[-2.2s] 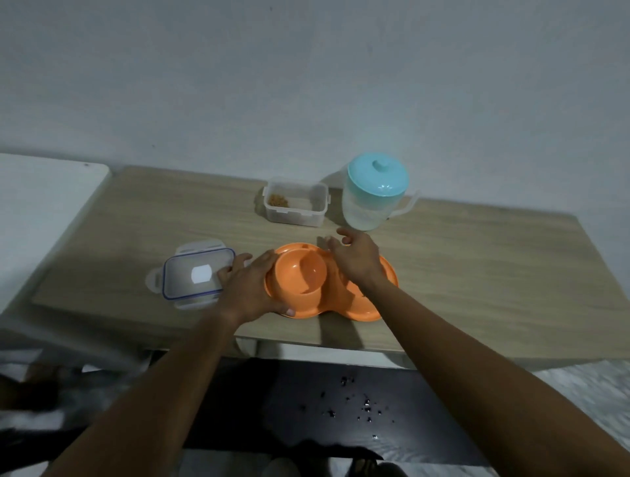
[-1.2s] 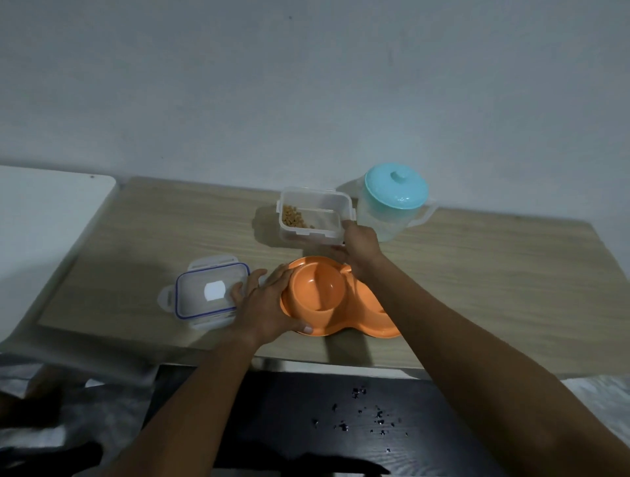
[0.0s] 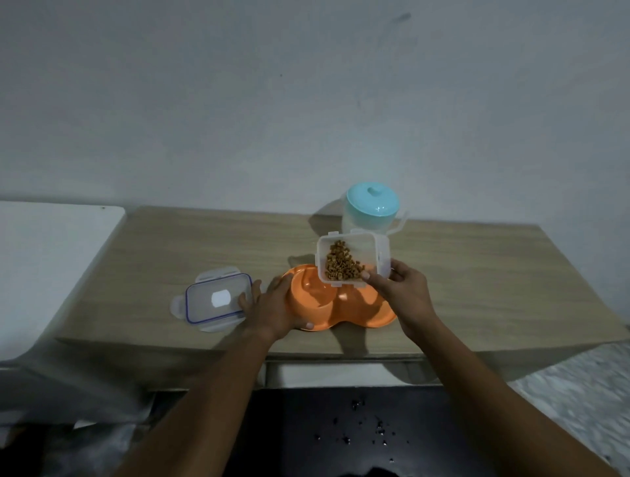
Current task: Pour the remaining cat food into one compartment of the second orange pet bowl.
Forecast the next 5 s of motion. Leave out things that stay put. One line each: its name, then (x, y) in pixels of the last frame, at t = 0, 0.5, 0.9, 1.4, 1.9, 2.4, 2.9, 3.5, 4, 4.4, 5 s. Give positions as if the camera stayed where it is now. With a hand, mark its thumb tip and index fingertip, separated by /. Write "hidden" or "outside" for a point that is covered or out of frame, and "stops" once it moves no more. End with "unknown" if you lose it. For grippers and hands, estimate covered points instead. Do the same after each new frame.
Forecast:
right hand: (362, 277)/(371, 261) (357, 280)/(367, 256) (353, 284)/(367, 252) (353, 282)/(367, 251) (352, 282)/(364, 251) (352, 282)/(364, 248) (353, 281)/(366, 248) (354, 283)/(367, 249) (353, 284)/(366, 249) (357, 283)/(367, 251) (363, 269)/(368, 260)

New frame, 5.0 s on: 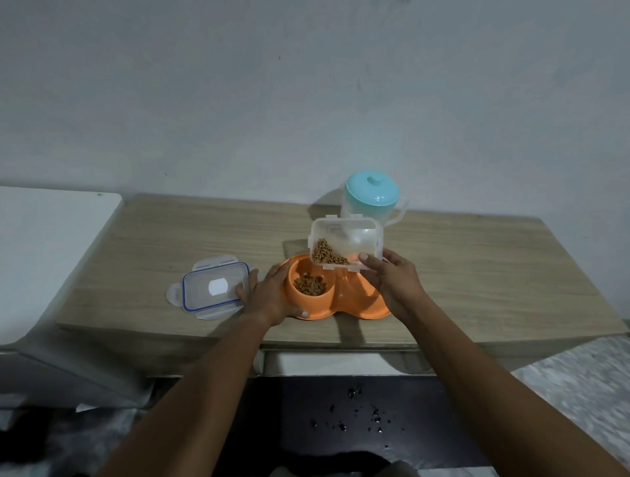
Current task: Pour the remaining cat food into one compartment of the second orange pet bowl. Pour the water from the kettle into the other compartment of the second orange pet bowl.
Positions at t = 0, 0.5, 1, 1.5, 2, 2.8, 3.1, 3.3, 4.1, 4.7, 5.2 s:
clear plastic food container: (345, 243) (315, 228) (298, 220) stops
clear water pitcher with turquoise lid: (371, 201) (371, 201) (371, 201) (371, 201) (371, 201) (393, 210) (424, 225) (434, 244) (431, 278) (434, 286) (435, 288)
left hand: (310, 314)/(292, 261) (311, 313)/(292, 259) (309, 307)/(290, 256) (312, 310)/(291, 262) (338, 300)/(307, 249) stops
right hand: (360, 258)/(365, 249) (333, 231)/(334, 230) (316, 217)/(319, 224) (333, 233)/(334, 234) (402, 190)/(403, 194) (414, 196)/(408, 210) (450, 207)/(444, 223) (466, 222)/(454, 237) (447, 252)/(471, 280) (446, 256)/(453, 280) (449, 257)/(456, 283)

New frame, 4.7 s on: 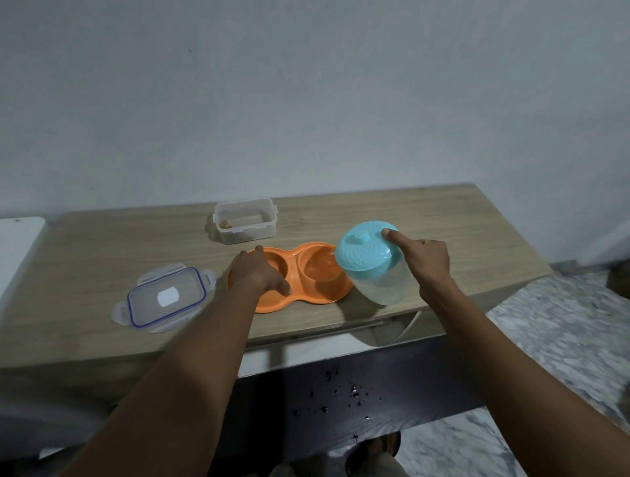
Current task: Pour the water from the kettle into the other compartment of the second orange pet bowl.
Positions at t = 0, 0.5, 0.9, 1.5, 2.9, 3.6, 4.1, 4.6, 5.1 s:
clear water pitcher with turquoise lid: (375, 262) (376, 263) (377, 263) (378, 261) (380, 262) (379, 258) (370, 218) (333, 189) (321, 191)
right hand: (383, 231)/(395, 253) (385, 232)/(398, 255) (385, 230)/(398, 252) (388, 229)/(401, 252) (389, 229)/(402, 254) (394, 225)/(403, 252) (388, 196)/(409, 221) (345, 169)/(355, 189) (337, 171)/(336, 193)

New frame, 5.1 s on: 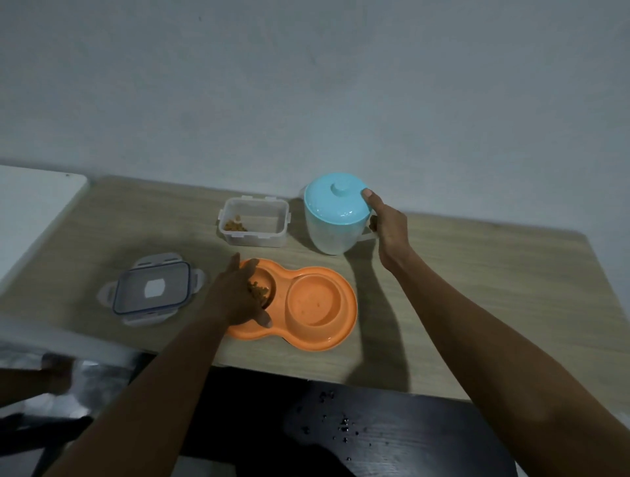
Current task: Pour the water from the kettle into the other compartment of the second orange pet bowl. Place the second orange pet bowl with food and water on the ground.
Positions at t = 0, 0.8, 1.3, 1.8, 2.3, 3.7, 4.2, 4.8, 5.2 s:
orange double pet bowl: (285, 303) (287, 301) (297, 293) (436, 310) outside outside (564, 384) (550, 382) (545, 383)
left hand: (268, 325)/(255, 255) (255, 288)/(226, 263) (228, 286)/(235, 274) (378, 305)/(370, 288) outside outside (566, 382)/(555, 374) (565, 381)/(540, 370) (617, 378)/(602, 366)
right hand: (367, 190)/(363, 215) (340, 310)/(346, 318) (348, 310)/(363, 311) (540, 359)/(540, 352) outside outside (617, 397)/(614, 393) (597, 389)/(600, 389) outside

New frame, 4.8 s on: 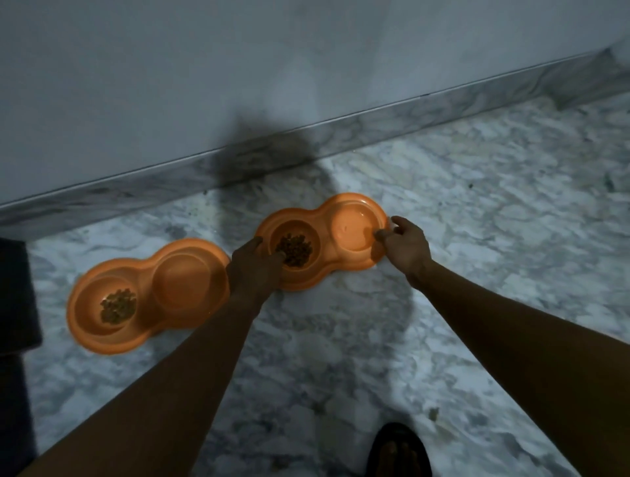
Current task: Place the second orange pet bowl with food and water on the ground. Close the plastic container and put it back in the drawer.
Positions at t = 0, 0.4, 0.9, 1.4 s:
left hand: (291, 249)/(262, 239) (191, 236)/(182, 190) unknown
right hand: (372, 229)/(386, 222) (399, 215)/(422, 172) unknown

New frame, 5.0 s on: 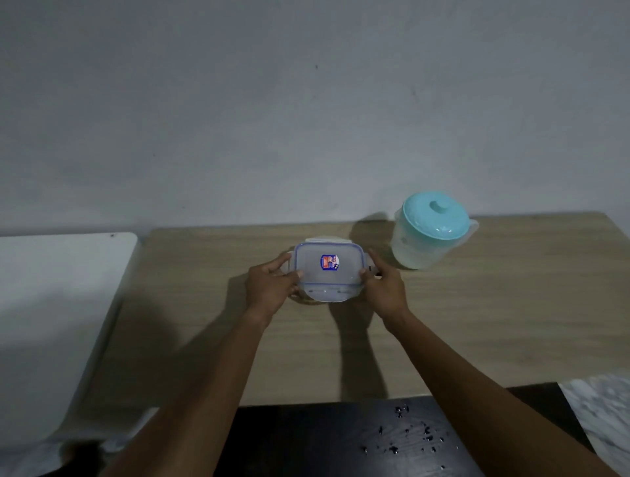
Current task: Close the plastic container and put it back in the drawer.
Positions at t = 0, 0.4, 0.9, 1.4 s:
left hand: (302, 274)/(288, 257) (308, 282)/(303, 273) (313, 304)/(308, 242) (319, 311)/(305, 286)
right hand: (362, 271)/(367, 251) (361, 276)/(350, 269) (347, 300)/(340, 239) (338, 305)/(348, 280)

